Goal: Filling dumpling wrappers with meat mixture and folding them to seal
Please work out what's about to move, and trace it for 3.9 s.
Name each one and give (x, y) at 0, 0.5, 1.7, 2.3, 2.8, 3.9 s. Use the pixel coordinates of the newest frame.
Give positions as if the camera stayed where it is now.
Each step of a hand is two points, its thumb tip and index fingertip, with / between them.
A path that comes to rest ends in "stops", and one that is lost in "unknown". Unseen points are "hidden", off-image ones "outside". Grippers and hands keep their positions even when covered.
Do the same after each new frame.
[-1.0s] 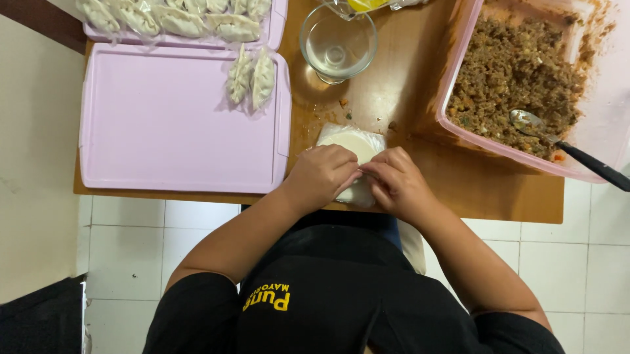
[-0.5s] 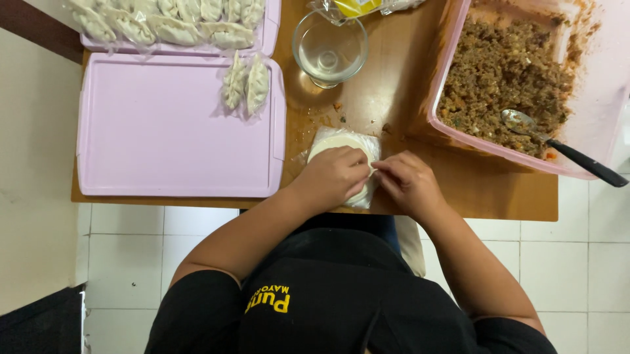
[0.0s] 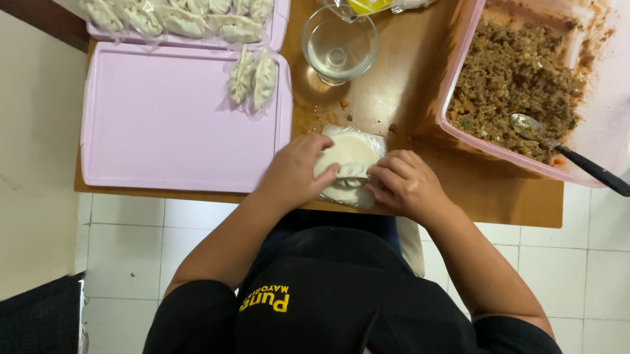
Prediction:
pleated dumpling: (353, 172) (337, 171) (341, 162) (352, 165) (355, 163) (367, 155)
clear plastic wrapping sheet: (352, 155) (352, 155) (334, 172) (346, 170) (354, 163) (366, 156)
left hand: (337, 169)/(333, 148) (314, 162)/(304, 157) (331, 166)/(323, 132) (340, 166)/(342, 151) (346, 179)/(344, 165) (345, 166)/(343, 149)
right hand: (369, 179)/(370, 172) (342, 190)/(342, 157) (329, 199)/(351, 171) (366, 177)/(363, 158) (373, 180)/(376, 177) (367, 172)/(379, 146)

